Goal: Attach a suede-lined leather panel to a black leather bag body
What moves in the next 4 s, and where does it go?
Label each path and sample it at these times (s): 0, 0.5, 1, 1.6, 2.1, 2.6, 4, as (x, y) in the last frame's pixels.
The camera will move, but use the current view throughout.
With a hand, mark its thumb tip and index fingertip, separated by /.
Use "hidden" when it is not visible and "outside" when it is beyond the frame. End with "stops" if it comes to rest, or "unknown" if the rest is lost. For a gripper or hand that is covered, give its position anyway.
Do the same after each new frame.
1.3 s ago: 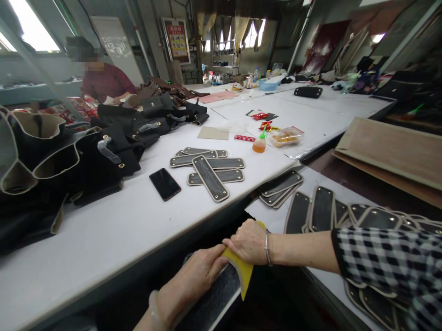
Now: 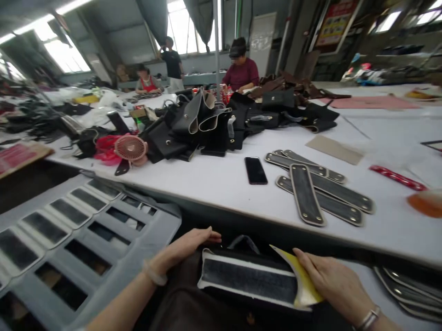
yellow scraper tool with pale handle: (305, 280) (281, 269) (213, 242) (208, 238) (208, 241) (210, 241) (234, 267)
black leather bag body: (249, 283) (236, 286) (228, 276) (221, 265) (220, 263) (219, 268) (243, 283)
left hand: (216, 227)/(225, 240) (198, 258)/(211, 259) (193, 259)/(183, 239) (199, 262)/(199, 241) (200, 261)/(204, 255) (200, 264)/(204, 259) (204, 251)/(215, 247)
right hand: (305, 258)/(295, 258) (279, 250)/(267, 246) (197, 234)/(212, 232) (187, 244)/(201, 234) (188, 249)/(203, 236) (190, 248)/(205, 238) (216, 243)/(235, 255)

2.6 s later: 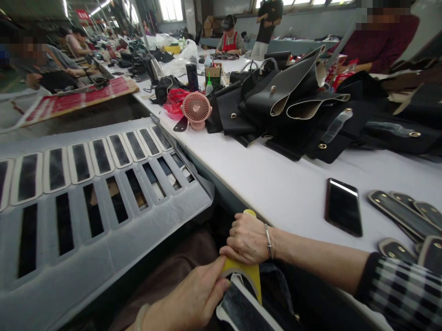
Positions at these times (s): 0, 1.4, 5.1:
yellow scraper tool with pale handle: (246, 260) (267, 316) hidden
black leather bag body: (252, 311) outside outside
left hand: (228, 283)/(233, 278) (239, 275)/(249, 271) (252, 257)/(265, 289)
right hand: (221, 251)/(238, 248) (254, 270)/(271, 298) unknown

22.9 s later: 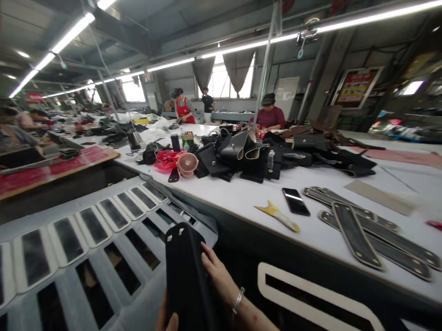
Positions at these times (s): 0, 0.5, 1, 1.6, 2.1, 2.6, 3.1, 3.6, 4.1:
black leather bag body: (197, 285) (195, 311) (212, 315) (216, 307) (226, 307) (232, 305) (230, 310) (233, 307) (241, 308)
black suede-lined leather panel with metal studs: (184, 279) (191, 305) (211, 305) (227, 303) (233, 303) (236, 302) (232, 305) (237, 302) (246, 303)
right hand: (203, 252)/(200, 243) (201, 291)/(201, 263) (221, 292)/(219, 269) (236, 279)/(234, 264) (240, 275)/(239, 259) (247, 275)/(242, 260) (244, 279)/(242, 257) (248, 270)/(245, 251) (258, 270)/(254, 250)

